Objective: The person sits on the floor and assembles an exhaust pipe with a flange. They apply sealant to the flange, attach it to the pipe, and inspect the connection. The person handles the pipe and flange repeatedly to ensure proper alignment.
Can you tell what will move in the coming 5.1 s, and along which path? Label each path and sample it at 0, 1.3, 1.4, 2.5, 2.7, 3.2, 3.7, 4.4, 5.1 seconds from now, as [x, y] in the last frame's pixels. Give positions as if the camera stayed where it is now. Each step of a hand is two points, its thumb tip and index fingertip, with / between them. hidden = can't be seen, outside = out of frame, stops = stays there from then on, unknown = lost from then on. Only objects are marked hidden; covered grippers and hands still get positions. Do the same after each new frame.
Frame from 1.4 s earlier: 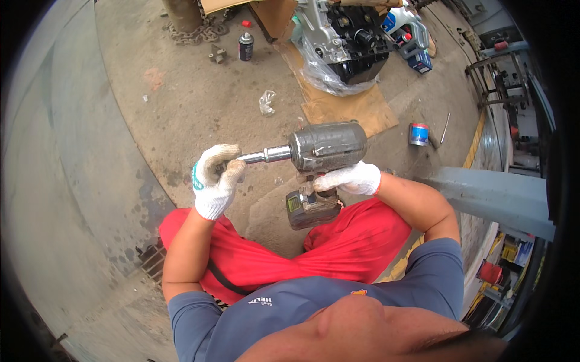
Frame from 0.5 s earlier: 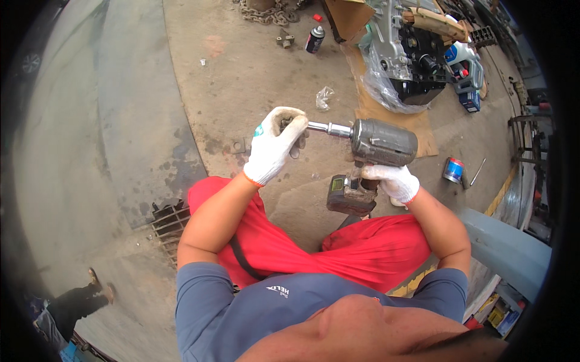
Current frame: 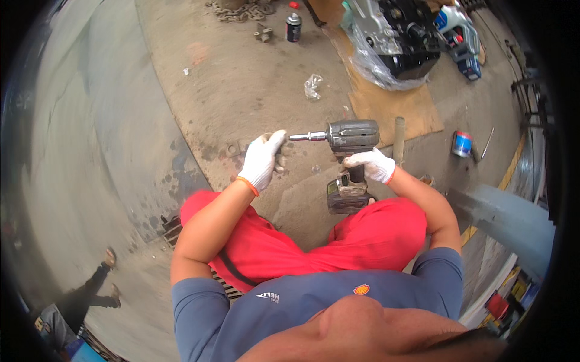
silver flanged pipe housing: hidden [397, 262] [397, 262] [369, 160] [348, 156] [326, 177] [294, 136] [295, 144] [388, 303]
left hand: [281, 133]/[285, 141] [289, 140]/[291, 142] [289, 141]/[289, 142] [293, 147]/[291, 140] [297, 156]/[298, 145] [319, 200]/[321, 183] [290, 149]/[286, 154] [294, 174]/[296, 172] [387, 338]/[379, 333]
right hand: [348, 162]/[338, 146] [393, 270]/[396, 279] [390, 269]/[393, 279] [373, 174]/[374, 157] [361, 163]/[357, 146] [343, 183]/[333, 168] [322, 211]/[326, 197] [345, 189]/[348, 181] [413, 302]/[391, 280]

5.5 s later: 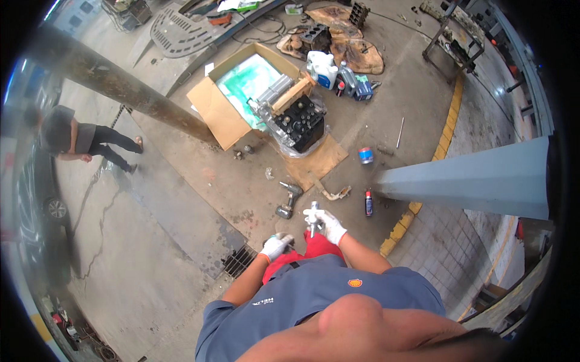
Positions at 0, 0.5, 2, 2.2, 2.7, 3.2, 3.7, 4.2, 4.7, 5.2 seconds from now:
silver flanged pipe housing: [313, 218] [371, 253] [371, 189] [395, 144] [420, 152] [436, 126] [439, 117] [452, 71] [427, 21] [433, 14]
left hand: [290, 237]/[289, 239] [240, 253]/[240, 258] [247, 155]/[246, 159] [312, 118]/[308, 120] [311, 127]/[305, 133] [356, 59]/[352, 63] [364, 75]/[362, 78] [415, 45]/[416, 47] [434, 37]/[429, 41] [439, 24]/[436, 26]
right hand: [317, 214]/[310, 212] [364, 252]/[367, 254] [373, 181]/[373, 183] [397, 141]/[400, 145] [418, 146]/[419, 151] [434, 119]/[433, 123] [442, 114]/[441, 120] [455, 70]/[454, 74] [431, 23]/[427, 22] [442, 15]/[436, 13]

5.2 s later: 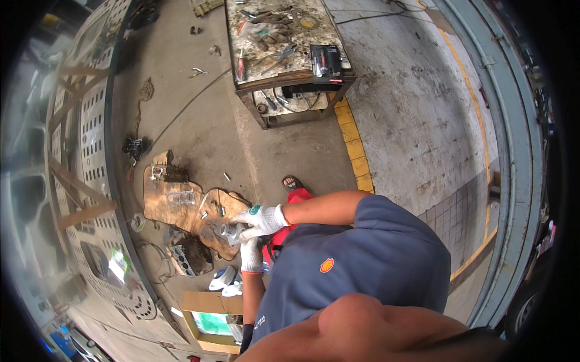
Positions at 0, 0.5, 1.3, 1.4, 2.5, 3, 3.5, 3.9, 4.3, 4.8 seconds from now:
silver flanged pipe housing: [232, 233] [211, 167] [175, 155] [177, 152] [191, 124] [184, 125] [181, 122] [184, 122] [177, 125] [179, 124]
black and red sealant tube: [241, 68] [241, 68] [249, 65] [244, 66] [206, 104] [202, 106] [200, 105] [202, 105] [204, 111] [204, 109]
white sealant nozzle cap: [242, 53] [242, 53] [246, 52] [241, 52] [205, 72] [202, 75] [195, 75] [192, 74] [196, 60] [199, 63]
left hand: [256, 231]/[254, 222] [234, 173]/[233, 164] [197, 159]/[195, 150] [198, 155]/[196, 147] [210, 128]/[203, 119] [204, 128]/[197, 120] [201, 126]/[197, 118] [204, 128]/[201, 121] [197, 129]/[195, 123] [198, 127]/[196, 122]
right hand: [244, 238]/[232, 220] [215, 176]/[215, 158] [239, 69]/[255, 65] [238, 70]/[254, 66] [205, 86]/[215, 93] [202, 89]/[213, 89] [206, 90]/[204, 85] [212, 88]/[206, 84] [211, 77]/[205, 72] [214, 78]/[206, 72]

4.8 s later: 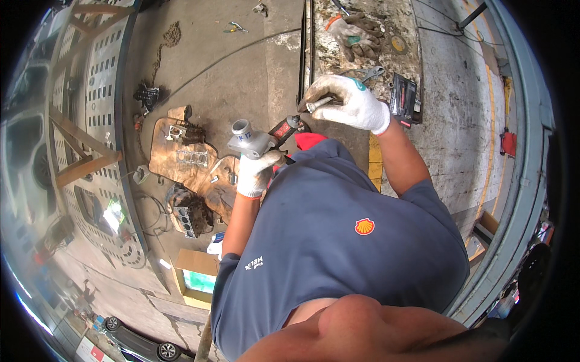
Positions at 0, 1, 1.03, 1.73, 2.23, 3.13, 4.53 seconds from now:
silver flanged pipe housing: [249, 140] [246, 141] [246, 141] [243, 147] [233, 147] [229, 154] [279, 255]
black and red sealant tube: [284, 130] [282, 133] [282, 133] [274, 134] [264, 130] [245, 132] [259, 266]
white sealant nozzle cap: [318, 104] [305, 114] [305, 114] [316, 87] [338, 72] hidden hidden
left hand: [277, 154]/[270, 141] [273, 157]/[270, 142] [272, 157]/[270, 143] [269, 158]/[264, 146] [258, 154]/[258, 143] [249, 153]/[247, 144] [297, 263]/[276, 259]
right hand: [318, 115]/[309, 101] [302, 123]/[302, 113] [302, 123]/[303, 114] [313, 94]/[307, 81] [333, 76]/[338, 72] [274, 129]/[255, 122] [275, 267]/[260, 269]

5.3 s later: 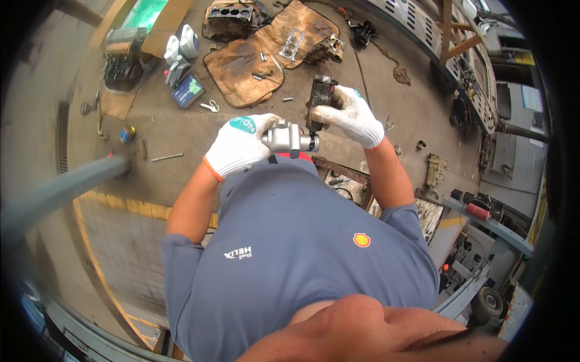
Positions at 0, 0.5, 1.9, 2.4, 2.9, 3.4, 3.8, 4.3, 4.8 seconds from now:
silver flanged pipe housing: [288, 138] [289, 130] [286, 99] [303, 107] [311, 119] [307, 116] [304, 123] [297, 154] [293, 148]
black and red sealant tube: [319, 102] [325, 95] [329, 100] [347, 112] [363, 113] [356, 119] [353, 115] [350, 114] [351, 131]
left hand: [271, 146]/[278, 124] [295, 143]/[292, 124] [291, 116]/[278, 102] [313, 132]/[308, 123] [314, 146]/[323, 142] [310, 148]/[320, 144] [303, 162]/[319, 156] [290, 171]/[298, 146] [277, 146]/[284, 131]
right hand: [314, 113]/[312, 105] [328, 94]/[318, 93] [316, 102]/[328, 89] [332, 112]/[350, 104] [354, 114]/[359, 99] [340, 120]/[351, 106] [349, 118]/[345, 100] [360, 119]/[339, 105] [341, 140]/[338, 124]

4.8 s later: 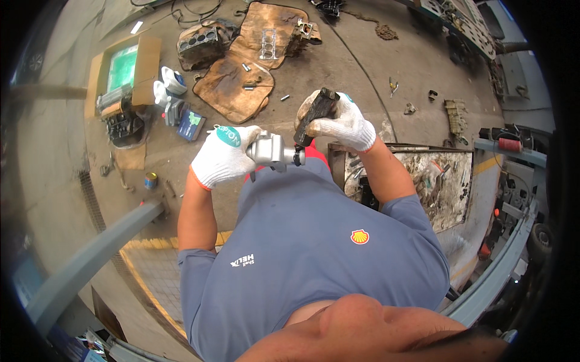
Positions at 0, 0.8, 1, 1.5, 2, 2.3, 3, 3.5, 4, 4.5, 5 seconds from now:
silver flanged pipe housing: [274, 151] [273, 126] [308, 124] [348, 147] [348, 136] [322, 127] [255, 116] [239, 138] [177, 180] [143, 212] [114, 223]
black and red sealant tube: [316, 115] [336, 150] [334, 167] [359, 190] [359, 173] [344, 157] [294, 135] [279, 148] [205, 173] [152, 197] [117, 206]
white sealant nozzle cap: hidden hidden hidden hidden hidden hidden [329, 163] [305, 162] [230, 174] [160, 191] [119, 196]
left hand: [257, 155]/[260, 139] [289, 148]/[292, 129] [314, 150]/[317, 139] [355, 169]/[354, 159] [358, 157]/[354, 143] [335, 143]/[331, 132] [274, 127]/[262, 118] [259, 144]/[245, 138] [187, 175]/[180, 176] [146, 205]/[144, 210] [115, 215]/[115, 221]
right hand: [308, 129]/[302, 113] [339, 138]/[329, 148] [330, 161]/[327, 177] [363, 186]/[358, 195] [394, 166]/[393, 164] [393, 164]/[400, 165] [324, 166]/[328, 158] [301, 164]/[305, 157] [225, 177]/[228, 175] [156, 193]/[164, 197] [114, 200]/[126, 199]

